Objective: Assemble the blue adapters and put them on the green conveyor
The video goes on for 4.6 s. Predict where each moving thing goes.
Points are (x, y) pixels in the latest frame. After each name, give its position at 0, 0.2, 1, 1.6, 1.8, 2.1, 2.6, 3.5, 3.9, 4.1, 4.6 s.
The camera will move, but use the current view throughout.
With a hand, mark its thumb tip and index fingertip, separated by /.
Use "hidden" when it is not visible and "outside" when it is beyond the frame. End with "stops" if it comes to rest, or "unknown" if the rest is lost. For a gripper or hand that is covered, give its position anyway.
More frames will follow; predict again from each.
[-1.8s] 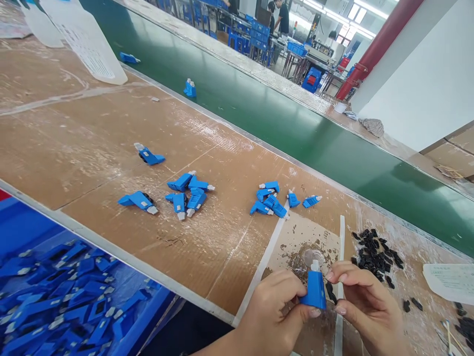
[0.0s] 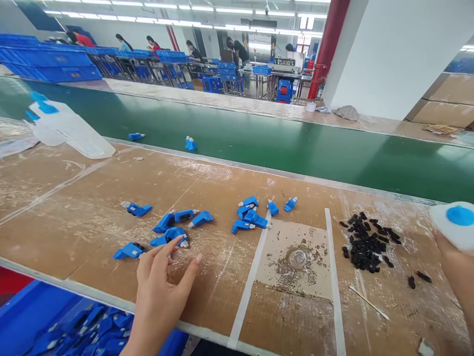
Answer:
white glue bottle with blue nozzle: hidden (418, 235) (390, 235) (387, 234) (395, 223) (471, 222) (440, 240) stops
blue adapter: (290, 204) (290, 204) (290, 204) (290, 204) (290, 204) (290, 204) (290, 204) (292, 228) (275, 276) (281, 280) (281, 283)
left hand: (198, 253)/(186, 236) (206, 260)/(202, 247) (202, 263)/(207, 256) (203, 262)/(209, 256) (203, 264)/(208, 257) (203, 264)/(209, 256) (220, 248)/(227, 240) (295, 235)/(299, 225) (276, 275)/(275, 248) (282, 282)/(281, 265) (283, 285)/(282, 273)

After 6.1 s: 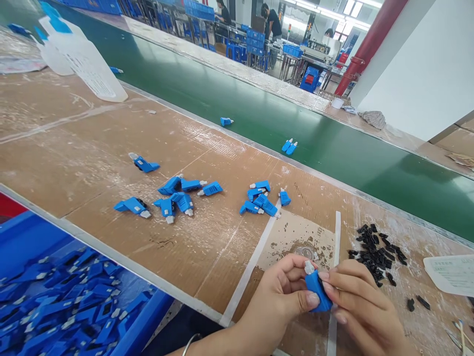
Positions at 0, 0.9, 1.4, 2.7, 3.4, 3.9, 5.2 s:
blue adapter: (317, 290) (226, 222) (199, 202) stops
blue adapter: (287, 145) (287, 145) (317, 152) (306, 289) (290, 293) (290, 295) (313, 282)
small black plastic insert: hidden hidden hidden (346, 243) (316, 256) (316, 257) hidden
left hand: (329, 305)/(316, 275) (233, 189)/(239, 178) (317, 158)/(314, 152) (293, 291)/(295, 266) (295, 302)/(295, 285) (297, 305)/(300, 278) (323, 289)/(309, 272)
right hand: (341, 307)/(322, 290) (363, 228)/(354, 227) (359, 230)/(353, 232) (346, 246)/(337, 236) (322, 263)/(321, 243) (322, 263)/(320, 247) (339, 312)/(320, 286)

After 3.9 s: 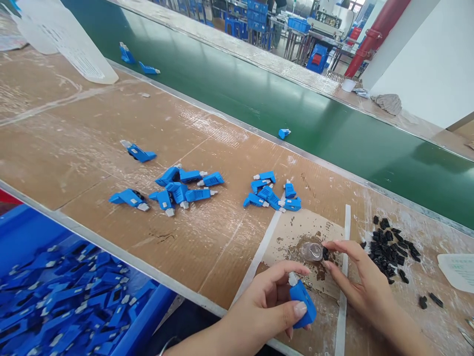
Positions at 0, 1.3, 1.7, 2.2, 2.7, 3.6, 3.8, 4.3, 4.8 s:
blue adapter: (302, 302) (329, 289) (321, 284) (308, 290) (257, 220) (217, 165) stops
blue adapter: (284, 133) (284, 133) (284, 133) (284, 133) (284, 133) (353, 153) (352, 177) (320, 285) (320, 271)
small black plastic insert: (326, 254) hidden hidden (308, 289) hidden hidden hidden hidden hidden
left hand: (309, 310)/(309, 277) (341, 298)/(321, 273) (334, 294)/(323, 273) (306, 276)/(333, 272) (204, 182)/(210, 182) (353, 160)/(351, 157) (336, 175)/(340, 172) (287, 258)/(279, 245) (300, 263)/(294, 252)
right hand: (332, 260)/(330, 244) (355, 318)/(337, 294) (341, 323)/(330, 292) (408, 241)/(404, 232) (383, 221)/(376, 217) (363, 227)/(348, 217) (357, 223)/(348, 217) (355, 230)/(344, 219) (355, 229)/(344, 230)

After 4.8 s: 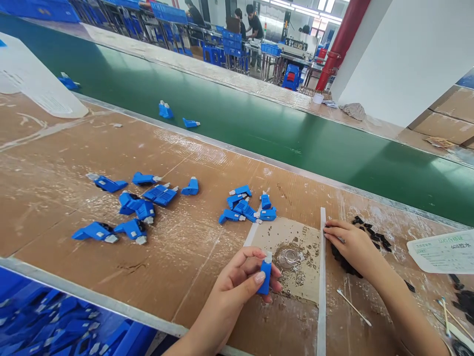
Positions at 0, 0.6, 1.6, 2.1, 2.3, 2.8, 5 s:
blue adapter: (264, 276) (259, 272) (255, 269) (297, 295) (301, 300) (296, 301) hidden
blue adapter: (129, 203) (129, 203) (129, 203) (129, 203) (129, 203) (129, 203) (123, 195)
small black plastic insert: hidden hidden (299, 259) (328, 274) (319, 285) hidden hidden
left hand: (267, 272)/(264, 262) (260, 269)/(258, 258) (255, 265)/(265, 254) (299, 301)/(292, 266) (301, 303)/(292, 267) (294, 302)/(288, 276) (198, 208)/(205, 187)
right hand: (329, 230)/(321, 233) (326, 250)/(315, 246) (306, 265)/(295, 250) (336, 277)/(329, 249) (327, 291)/(321, 256) (316, 313)/(294, 297) unknown

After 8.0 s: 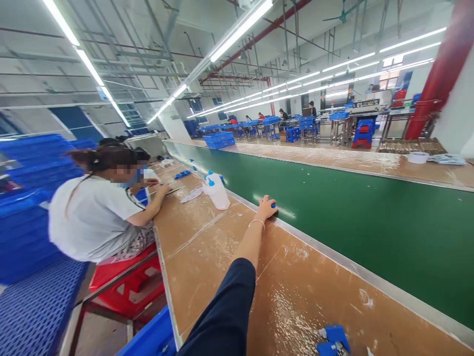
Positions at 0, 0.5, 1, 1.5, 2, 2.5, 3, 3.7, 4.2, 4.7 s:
blue adapter: (273, 207) (285, 224) (303, 250) (320, 326) hidden hidden hidden hidden hidden hidden

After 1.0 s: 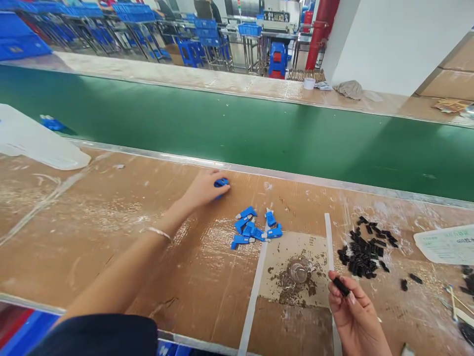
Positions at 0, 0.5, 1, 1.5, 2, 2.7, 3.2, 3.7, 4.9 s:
blue adapter: (274, 232) (274, 232) (286, 234) (270, 230) (271, 241) (290, 280) (292, 285) (293, 292) (168, 216)
blue adapter: (221, 182) (240, 222) hidden hidden hidden hidden hidden hidden hidden
small black plastic insert: (341, 286) (319, 278) (310, 276) (309, 277) (311, 277) (322, 291) (312, 291) hidden hidden
left hand: (231, 189)/(231, 184) (250, 232)/(253, 218) (284, 241)/(288, 234) (274, 240)/(267, 234) (280, 252)/(274, 227) (301, 280)/(300, 272) (301, 285)/(300, 278) (303, 289)/(300, 285) (270, 223)/(274, 224)
right hand: (344, 295)/(340, 281) (321, 287)/(322, 271) (314, 286)/(314, 264) (314, 284)/(313, 263) (315, 285)/(315, 265) (327, 303)/(330, 292) (314, 300)/(312, 296) (314, 334)/(305, 301) (343, 249)/(341, 246)

